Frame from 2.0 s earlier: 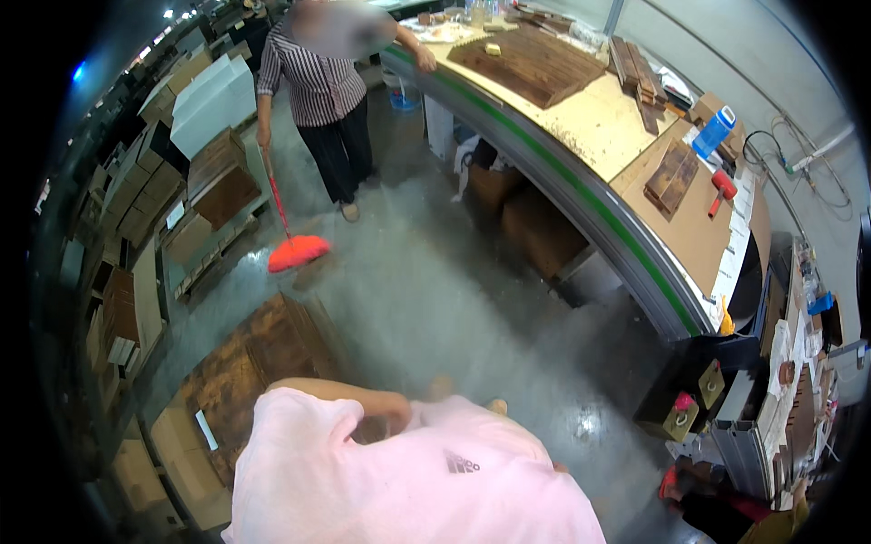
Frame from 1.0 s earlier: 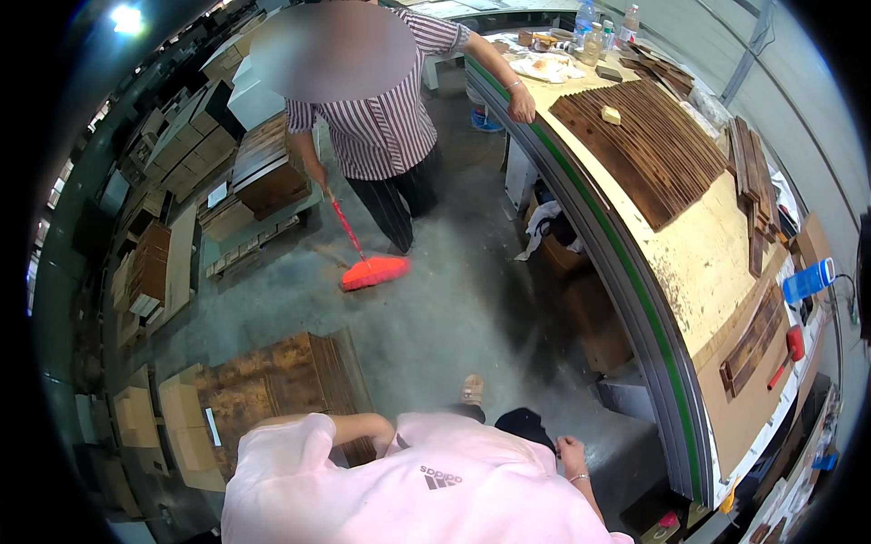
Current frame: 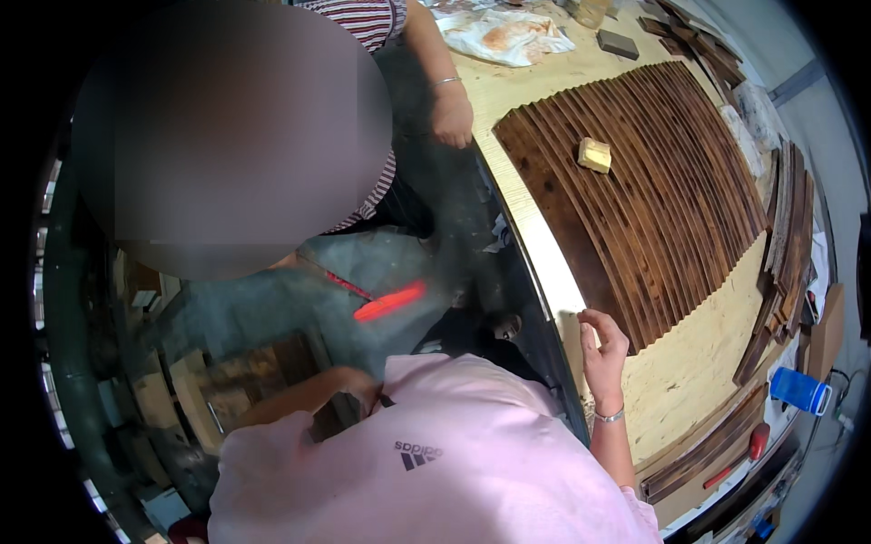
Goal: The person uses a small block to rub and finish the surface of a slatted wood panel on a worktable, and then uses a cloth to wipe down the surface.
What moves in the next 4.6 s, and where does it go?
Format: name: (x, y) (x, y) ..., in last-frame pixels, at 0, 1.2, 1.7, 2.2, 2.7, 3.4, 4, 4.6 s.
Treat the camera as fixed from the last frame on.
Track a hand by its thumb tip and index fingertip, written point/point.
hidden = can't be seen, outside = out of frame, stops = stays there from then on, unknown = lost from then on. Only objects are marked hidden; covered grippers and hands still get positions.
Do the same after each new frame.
left hand: (367, 417)/(383, 412) (427, 309)/(427, 307) (408, 321)/(417, 321) (502, 273)/(511, 255) (549, 263)/(550, 263) (562, 281)/(555, 278) (563, 286)/(560, 281) (566, 284)/(566, 279)
right hand: (584, 326)/(582, 316) (520, 308)/(518, 297) (539, 296)/(540, 285) (615, 320)/(627, 306) (622, 312)/(653, 286) (596, 310)/(636, 282) (600, 309)/(639, 284) (604, 311)/(642, 283)

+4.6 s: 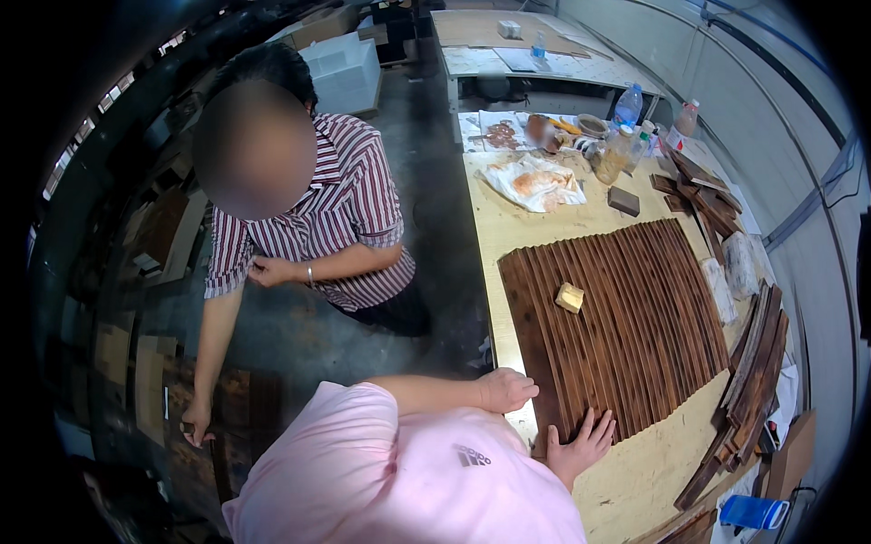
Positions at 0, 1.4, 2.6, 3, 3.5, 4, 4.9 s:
yellow sponge block: (570, 298) (570, 298) (603, 318) (595, 318) (585, 312) (529, 306) (603, 396)
dark wooden slat: (525, 348) (525, 348) (525, 348) (525, 348) (514, 360) (510, 362) (493, 339)
left hand: (524, 399)/(524, 395) (548, 296)/(555, 285) (591, 327)/(593, 313) (585, 330)/(585, 316) (572, 321)/(574, 307) (520, 315)/(518, 301) (582, 392)/(599, 377)
right hand: (553, 428)/(593, 409) (549, 431)/(588, 412) (614, 465)/(628, 462) (609, 460)/(625, 455) (510, 425)/(535, 392) (523, 426)/(538, 398) (545, 440)/(601, 452)

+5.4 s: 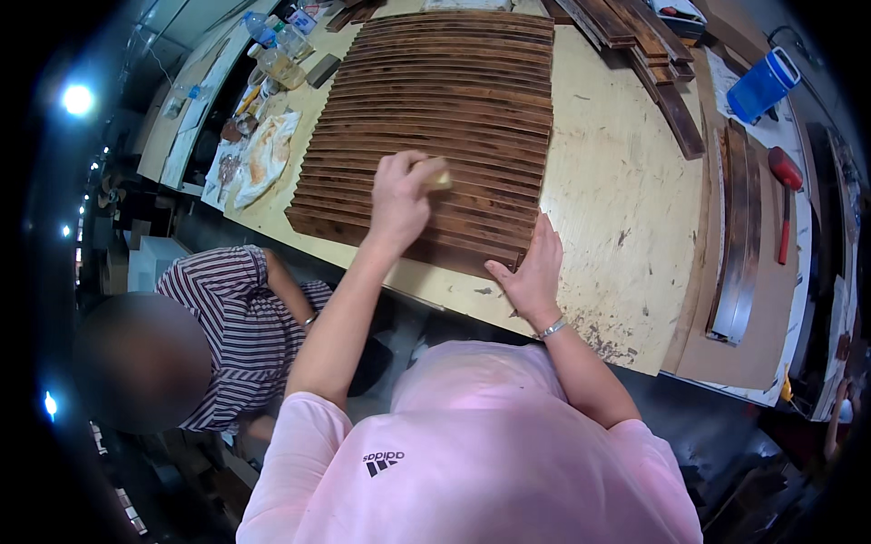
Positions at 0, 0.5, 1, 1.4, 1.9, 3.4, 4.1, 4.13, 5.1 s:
yellow sponge block: (437, 178) (374, 179) (456, 189) (441, 171) (424, 151) (473, 165) (358, 144) (345, 144) (378, 131)
left hand: (425, 186)/(453, 164) (357, 191)/(373, 170) (441, 201)/(459, 182) (308, 180)/(313, 157) (421, 157)/(427, 137) (462, 167)/(480, 157) (347, 149)/(361, 137) (333, 149)/(346, 136) (363, 138)/(376, 126)
right hand: (489, 266)/(540, 216) (492, 267)/(543, 216) (496, 270)/(543, 219) (483, 259)/(534, 214) (497, 250)/(549, 216) (511, 262)/(559, 255) (510, 262)/(556, 257) (510, 262)/(556, 256) (521, 267)/(565, 254)

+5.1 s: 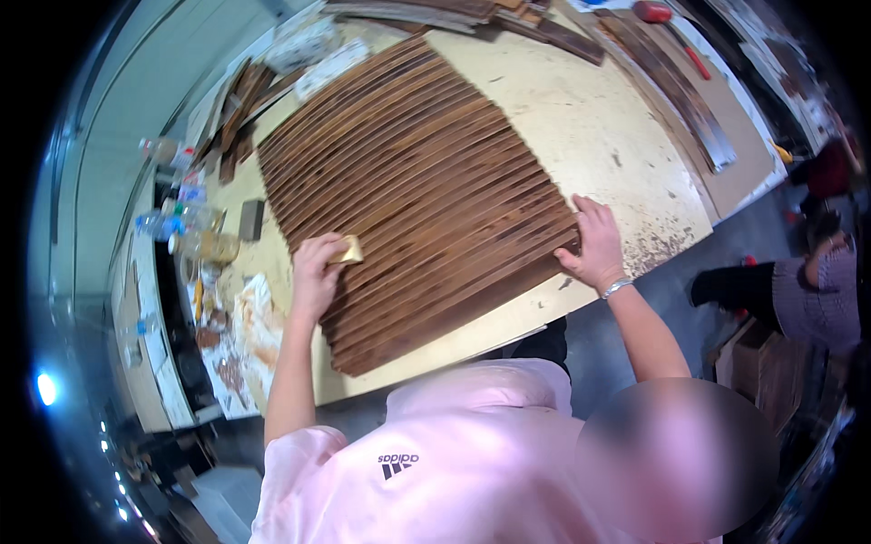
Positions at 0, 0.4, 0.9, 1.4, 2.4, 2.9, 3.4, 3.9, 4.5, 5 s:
yellow sponge block: (347, 250) (294, 285) (352, 302) (547, 192) (229, 388) (233, 366) (234, 366) (223, 375) (227, 381) (225, 385)
left hand: (337, 268)/(342, 247) (298, 300)/(290, 286) (353, 313)/(352, 300) (538, 202)/(549, 191) (232, 390)/(223, 388) (233, 369)/(229, 369) (233, 370)/(230, 369) (225, 374)/(223, 377) (230, 385)/(227, 387) (228, 386)/(224, 388)
right hand: (553, 252)/(573, 214) (560, 245)/(581, 204) (561, 246)/(582, 204) (553, 252)/(576, 213) (599, 228)/(616, 212) (615, 223)/(630, 207) (618, 225)/(631, 210) stops

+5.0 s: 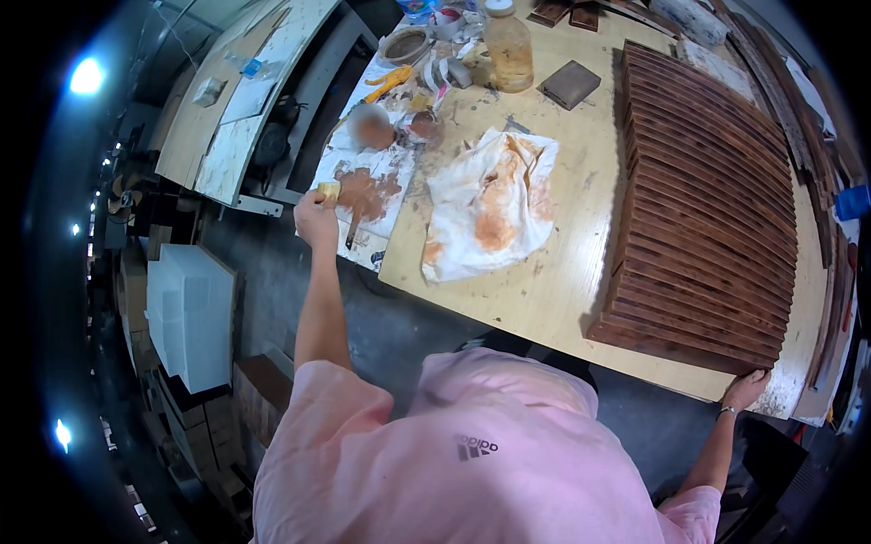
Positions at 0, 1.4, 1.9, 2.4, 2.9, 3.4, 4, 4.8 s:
yellow sponge block: (328, 194) (706, 290) (736, 291) (770, 305) (733, 299) (752, 309) (561, 253) (583, 278)
left hand: (330, 198)/(324, 197) (708, 278)/(716, 279) (738, 293)/(739, 272) (759, 304)/(780, 300) (722, 301)/(744, 295) (743, 307)/(761, 304) (542, 261)/(570, 243) (564, 284)/(586, 269)
right hand: (761, 370)/(769, 367) (719, 337)/(735, 338) (713, 345)/(747, 331) (721, 351)/(750, 329) (725, 349)/(754, 329) (725, 344)/(752, 330) (743, 339)/(750, 327) (747, 345)/(752, 330)

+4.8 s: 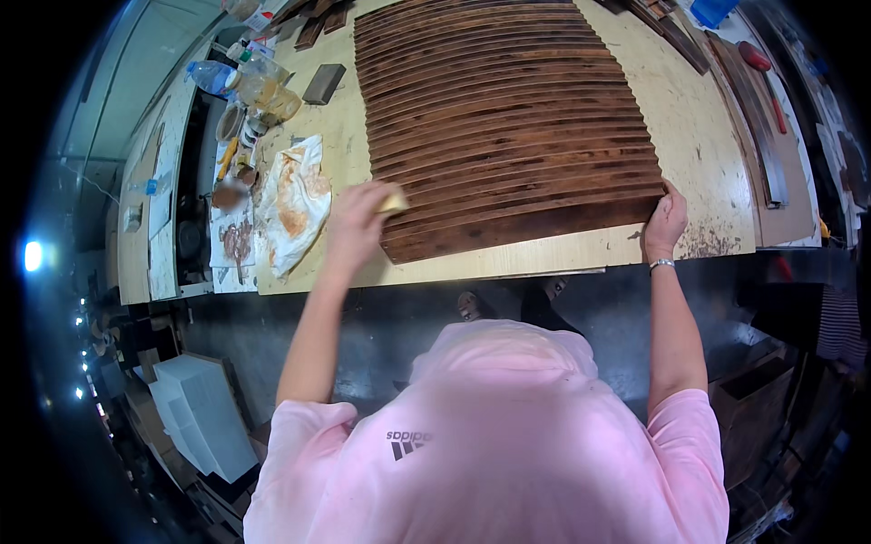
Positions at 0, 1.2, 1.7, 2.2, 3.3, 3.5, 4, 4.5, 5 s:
yellow sponge block: (392, 201) (414, 160) (634, 109) (584, 54) (530, 78) (516, 53) (516, 85) (420, 89) (354, 143)
left hand: (380, 214)/(386, 191) (400, 173)/(414, 152) (622, 108)/(632, 100) (579, 48)/(585, 45) (509, 78)/(540, 70) (500, 59)/(528, 46) (495, 87)/(524, 78) (401, 103)/(416, 79) (352, 154)/(367, 129)
right hand: (666, 197)/(664, 179) (653, 194)/(655, 178) (632, 199)/(648, 177) (628, 198)/(644, 174) (628, 197)/(643, 179) (628, 198)/(643, 179) (633, 201)/(647, 177) (642, 203)/(650, 179) (643, 205)/(651, 179)

